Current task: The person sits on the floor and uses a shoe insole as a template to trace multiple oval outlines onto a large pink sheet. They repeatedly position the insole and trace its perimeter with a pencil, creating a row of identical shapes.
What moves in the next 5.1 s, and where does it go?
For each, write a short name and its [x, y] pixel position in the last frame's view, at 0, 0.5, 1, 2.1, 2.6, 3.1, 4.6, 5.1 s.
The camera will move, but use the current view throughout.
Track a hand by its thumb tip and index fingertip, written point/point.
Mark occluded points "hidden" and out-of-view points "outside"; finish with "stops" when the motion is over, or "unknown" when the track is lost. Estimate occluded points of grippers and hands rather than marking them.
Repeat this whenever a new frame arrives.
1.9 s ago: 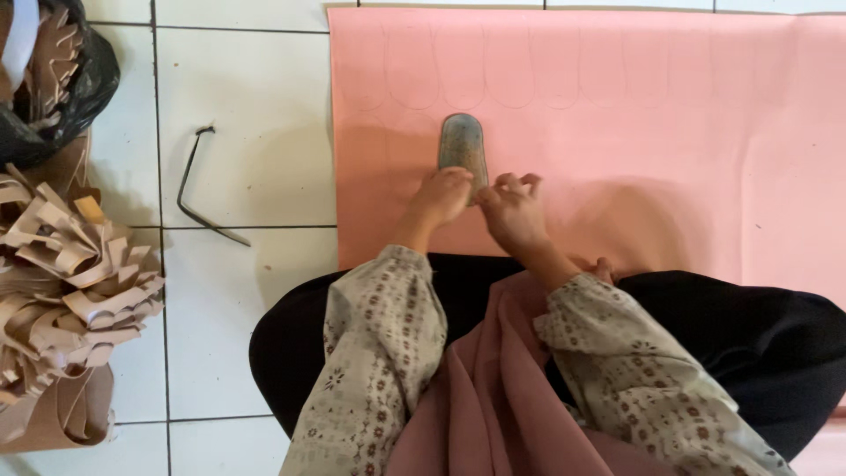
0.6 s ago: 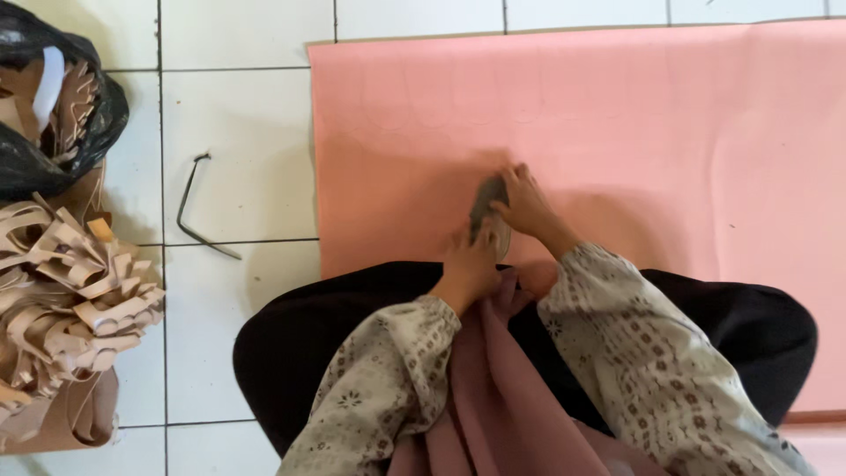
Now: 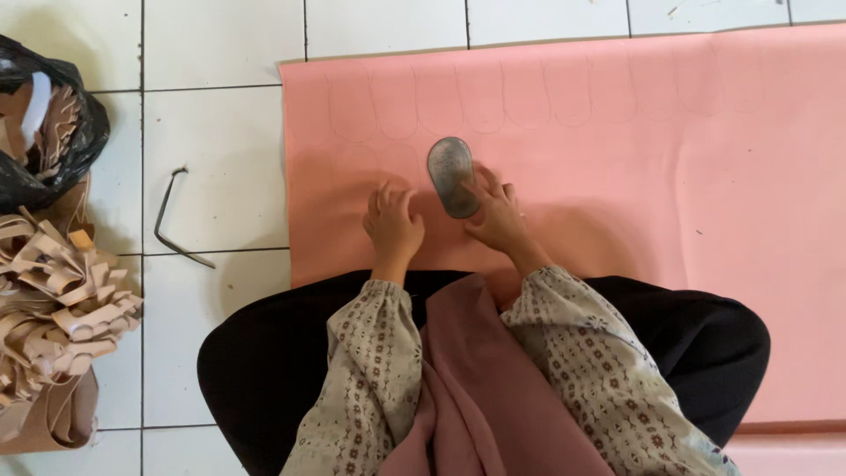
grey shoe insole template: [452, 176] [443, 184] [444, 184] [443, 180] [450, 178] [445, 180] [495, 182] [483, 186]
small pencil: [520, 214] [519, 211] [518, 208] hidden hidden hidden hidden [559, 209]
left hand: [416, 212]/[413, 187] [415, 227]/[424, 199] [416, 228]/[425, 198] [475, 227]/[462, 203] [465, 231]/[462, 215] [429, 220]/[443, 186] [449, 212]/[454, 195] [440, 226]/[458, 199]
right hand: [469, 226]/[465, 186] [454, 228]/[458, 194] [459, 229]/[459, 198] [439, 171]/[439, 177] [485, 176]/[481, 179] [454, 199]/[451, 202] [510, 217]/[507, 191] [500, 236]/[491, 192]

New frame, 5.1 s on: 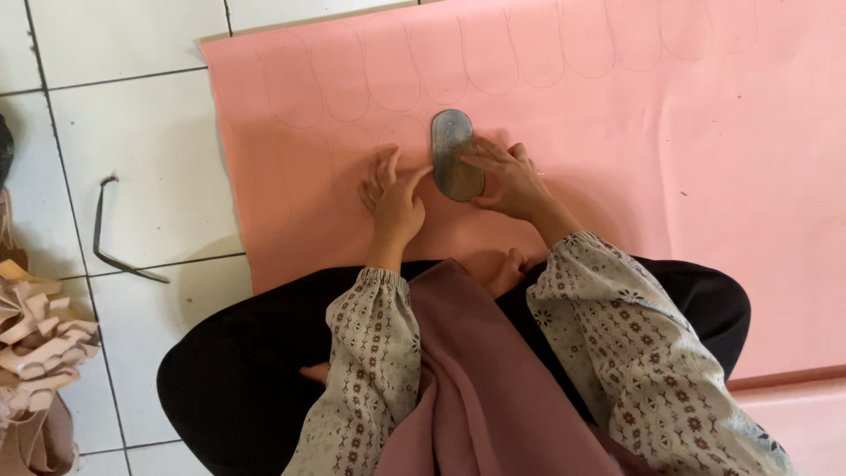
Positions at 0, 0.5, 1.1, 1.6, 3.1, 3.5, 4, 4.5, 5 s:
grey shoe insole template: [455, 155] [455, 154] [454, 147] [455, 143] [453, 152] [454, 152] [513, 137] [497, 148] [495, 148]
small pencil: [538, 173] [537, 173] [539, 174] hidden [463, 121] [471, 112] hidden hidden hidden
left hand: [413, 202]/[429, 172] [413, 203]/[429, 171] [463, 210]/[465, 184] [480, 216]/[476, 188] [453, 201]/[470, 180] [457, 212]/[468, 184] [464, 190]/[465, 158] [458, 200]/[473, 165] [460, 203]/[476, 168]
right hand: [477, 207]/[463, 161] [477, 206]/[462, 161] [480, 183]/[469, 141] [448, 181]/[450, 184] [463, 119]/[461, 122] [473, 124]/[472, 109] [532, 178]/[529, 174] [515, 201]/[505, 146] [514, 200]/[504, 146]

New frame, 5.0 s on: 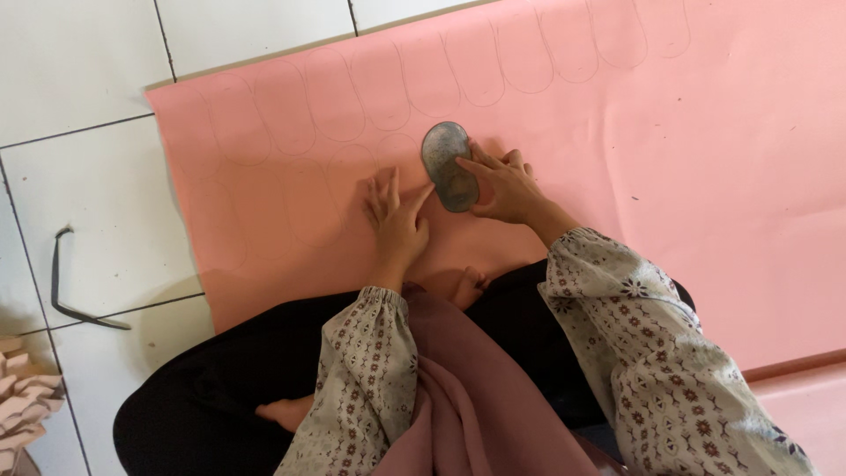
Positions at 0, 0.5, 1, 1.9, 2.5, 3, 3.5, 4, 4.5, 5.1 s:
grey shoe insole template: [449, 165] [449, 160] [448, 159] [450, 159] [446, 159] [452, 160] [445, 159] [447, 161] [510, 133] [496, 159]
small pencil: hidden hidden hidden [489, 141] hidden hidden [444, 183] [498, 144] [536, 152] hidden
left hand: [420, 222]/[433, 186] [468, 220]/[470, 192] [468, 230]/[468, 192] [475, 233]/[472, 193] [488, 231]/[482, 201] [478, 228]/[474, 197] [433, 200]/[448, 165] [460, 223]/[464, 183] [452, 217]/[451, 190] [455, 202]/[472, 173]
right hand: [473, 215]/[459, 162] [471, 211]/[460, 158] [470, 209]/[459, 162] [494, 155]/[489, 125] [443, 165]/[437, 164] [487, 156]/[484, 160] [451, 185]/[452, 186] [496, 148]/[495, 151] [537, 160]/[532, 151] [521, 206]/[501, 167]

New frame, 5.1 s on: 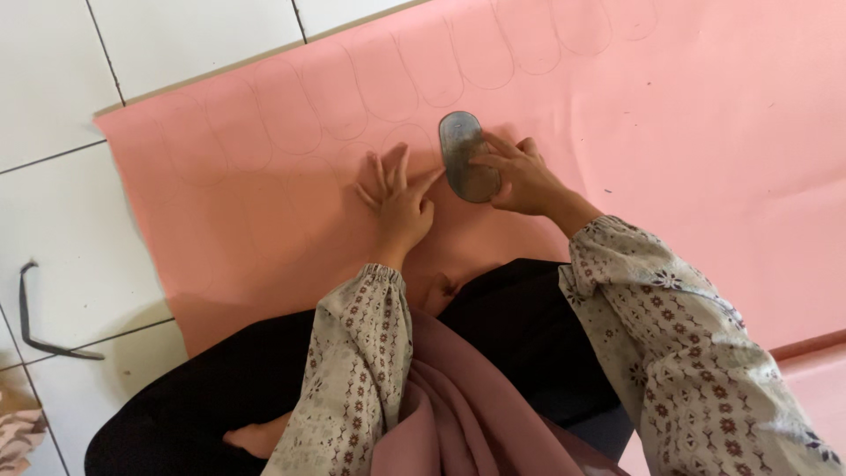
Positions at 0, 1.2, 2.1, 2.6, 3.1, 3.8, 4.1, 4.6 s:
grey shoe insole template: [467, 156] [461, 152] [455, 151] [469, 148] [467, 150] [467, 152] [522, 115] [512, 141]
left hand: [427, 204]/[443, 172] [473, 228]/[474, 183] [486, 213]/[481, 183] [483, 217]/[481, 183] [441, 191]/[464, 145] [475, 223]/[480, 183] [495, 236]/[499, 193] [484, 201]/[488, 157]
right hand: [497, 203]/[472, 164] [494, 200]/[470, 155] [457, 135]/[450, 142] [507, 154]/[503, 156] [478, 123]/[479, 122] [476, 128]/[474, 110] [544, 119]/[547, 104] [534, 194]/[524, 149]

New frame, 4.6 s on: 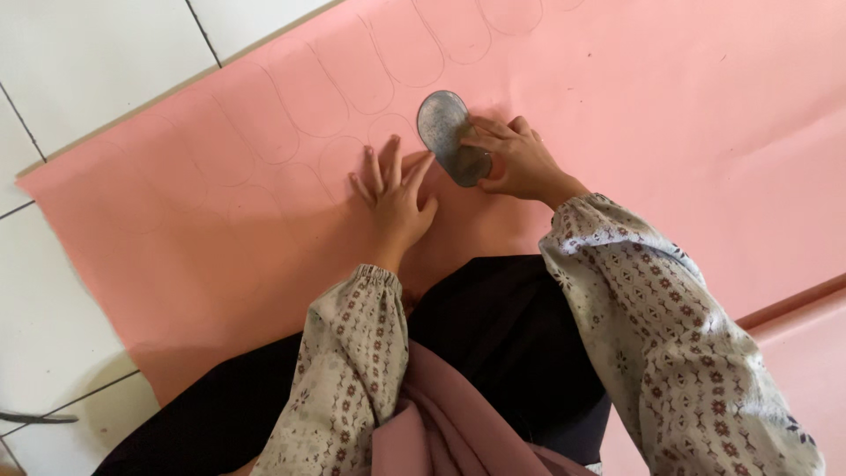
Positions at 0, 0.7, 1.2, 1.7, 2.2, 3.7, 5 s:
grey shoe insole template: [452, 138] [447, 136] [446, 130] [436, 130] [442, 137] [441, 133] [487, 117]
small pencil: hidden hidden [499, 118] hidden hidden [464, 153] [519, 153]
left hand: [433, 203]/[429, 158] [430, 201]/[428, 157] [477, 208]/[470, 172] [489, 216]/[486, 187] [487, 211]/[488, 185] [432, 180]/[448, 142] [486, 219]/[476, 174]
right hand: [483, 189]/[466, 144] [476, 188]/[460, 144] [493, 124]/[489, 122] [430, 132]/[438, 139] [436, 81]/[430, 88] [468, 157]/[466, 159] [502, 169]/[499, 132]

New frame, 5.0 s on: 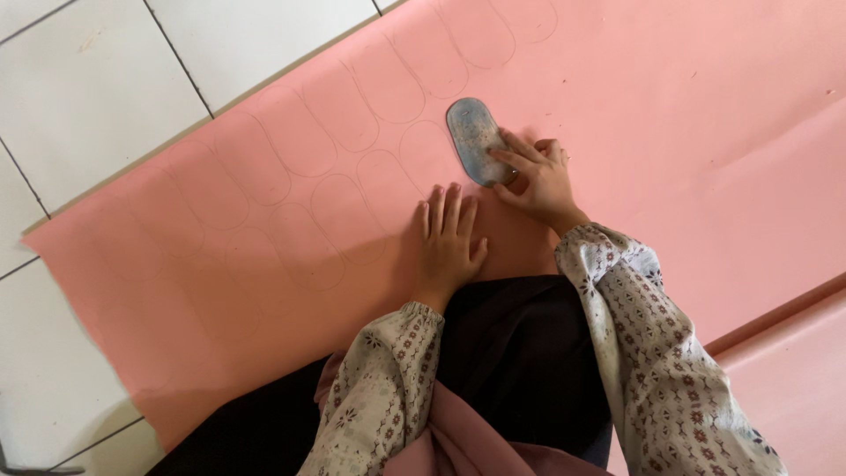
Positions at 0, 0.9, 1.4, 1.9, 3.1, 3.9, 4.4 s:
grey shoe insole template: [478, 140] [480, 137] [471, 134] [489, 139] [480, 142] [544, 112] [530, 116]
small pencil: [513, 173] [524, 159] hidden hidden hidden [573, 140] hidden
left hand: [485, 240]/[471, 196] [499, 213]/[492, 175] [509, 212]/[500, 182] [513, 211]/[496, 168] [490, 185]/[490, 169] [487, 178]/[483, 141] [494, 178]/[486, 140]
right hand: [497, 190]/[491, 153] [517, 164]/[513, 144] [464, 161]/[465, 162] [506, 77]/[502, 94] [477, 91]/[472, 98] [587, 146]/[576, 114] [543, 168]/[548, 135]

